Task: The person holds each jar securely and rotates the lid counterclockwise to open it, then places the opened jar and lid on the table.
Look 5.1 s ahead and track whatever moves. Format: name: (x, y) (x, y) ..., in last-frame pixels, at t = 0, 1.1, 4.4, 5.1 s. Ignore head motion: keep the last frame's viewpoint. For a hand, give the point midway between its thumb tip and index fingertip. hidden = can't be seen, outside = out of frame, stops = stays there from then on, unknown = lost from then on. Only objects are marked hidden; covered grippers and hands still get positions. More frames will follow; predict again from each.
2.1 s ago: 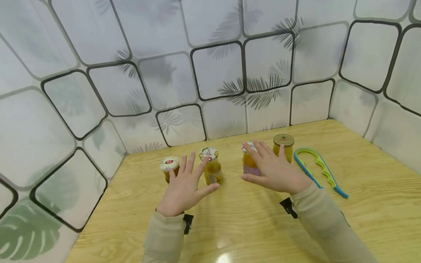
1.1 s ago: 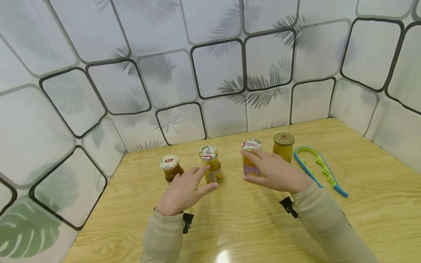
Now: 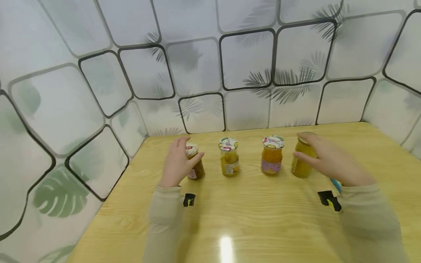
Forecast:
glass jar of brown jam: (196, 167) (192, 167) (185, 160) (183, 155)
white patterned lid with red logo: (191, 150) (188, 149) (182, 144) (180, 136)
blue and green jar opener: (336, 185) (336, 185) hidden (339, 131)
left hand: (198, 145) (190, 152) (188, 149) (187, 142)

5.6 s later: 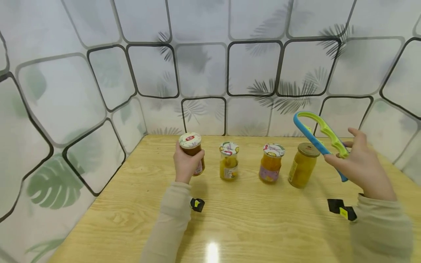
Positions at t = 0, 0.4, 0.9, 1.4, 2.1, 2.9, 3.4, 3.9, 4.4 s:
glass jar of brown jam: (195, 158) (199, 161) (207, 163) (212, 164) (218, 173) (220, 176) stops
white patterned lid with red logo: (190, 140) (194, 141) (203, 142) (209, 144) (221, 148) stops
blue and green jar opener: (320, 140) (303, 136) (274, 142) (252, 151) (240, 159) (239, 159) (240, 159) stops
left hand: (196, 144) (200, 145) (210, 146) (216, 150) (227, 153) (226, 153) (227, 154) stops
right hand: (336, 140) (317, 136) (290, 143) (266, 152) (254, 160) (253, 161) (253, 165) (256, 170) (257, 171)

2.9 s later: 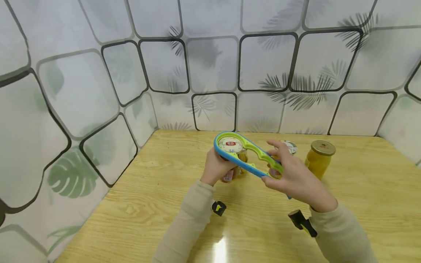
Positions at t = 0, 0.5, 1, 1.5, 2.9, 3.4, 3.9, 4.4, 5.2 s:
left hand: (236, 150) (237, 151) (239, 152) (240, 153) (240, 155) (242, 155) stops
right hand: (264, 159) (264, 163) (266, 168) (268, 170) (270, 171) (272, 173) (272, 176) (274, 172) (274, 167)

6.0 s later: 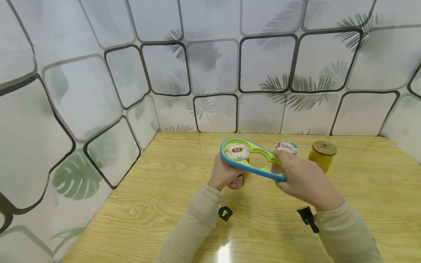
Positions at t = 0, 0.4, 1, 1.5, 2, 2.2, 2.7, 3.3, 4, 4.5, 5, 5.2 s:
glass jar of brown jam: (236, 180) (237, 180) (237, 182) (237, 183) (241, 188) (242, 190) (242, 192) (244, 194) (244, 196) (246, 198) (246, 195) (246, 192)
white patterned lid with red logo: (237, 151) (237, 153) (237, 154) (237, 155) (240, 160) (241, 161) (243, 163) (244, 165) (245, 168) (247, 168) (247, 164) (246, 161)
blue and green jar opener: (255, 159) (255, 159) (255, 161) (254, 162) (260, 164) (262, 165) (263, 167) (265, 167) (267, 170) (268, 170) (267, 167) (267, 166)
left hand: (244, 156) (244, 157) (244, 158) (244, 159) (249, 163) (250, 166) (250, 170) (252, 174) (254, 178) (255, 181) (257, 181) (258, 182)
right hand: (275, 166) (275, 167) (274, 167) (274, 168) (281, 169) (282, 169) (284, 170) (286, 170) (287, 171) (289, 171) (286, 170) (284, 170)

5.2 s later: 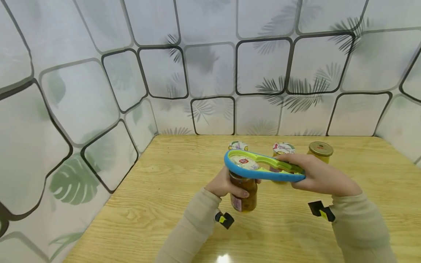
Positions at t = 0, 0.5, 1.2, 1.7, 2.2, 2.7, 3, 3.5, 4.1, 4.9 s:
glass jar of brown jam: (244, 193) (244, 188) (241, 180) (238, 177) (232, 173) (226, 166) (221, 164) (217, 163) (212, 164) (211, 165)
blue and green jar opener: (264, 167) (265, 164) (265, 156) (267, 154) (267, 153) (267, 155) (266, 155) (265, 157) stops
left hand: (256, 183) (255, 179) (252, 172) (248, 167) (241, 162) (234, 157) (228, 154) (222, 153) (217, 154) (215, 156)

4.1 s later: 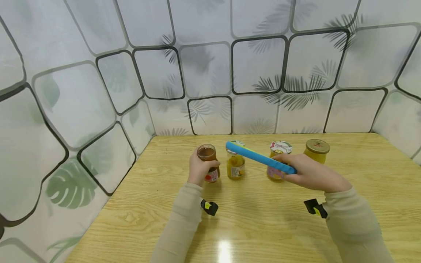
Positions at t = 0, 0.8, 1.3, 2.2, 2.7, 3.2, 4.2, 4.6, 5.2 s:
left hand: (214, 154) (212, 156) (212, 157) (212, 158) (211, 158) (210, 158) (208, 157) (204, 155) (202, 154)

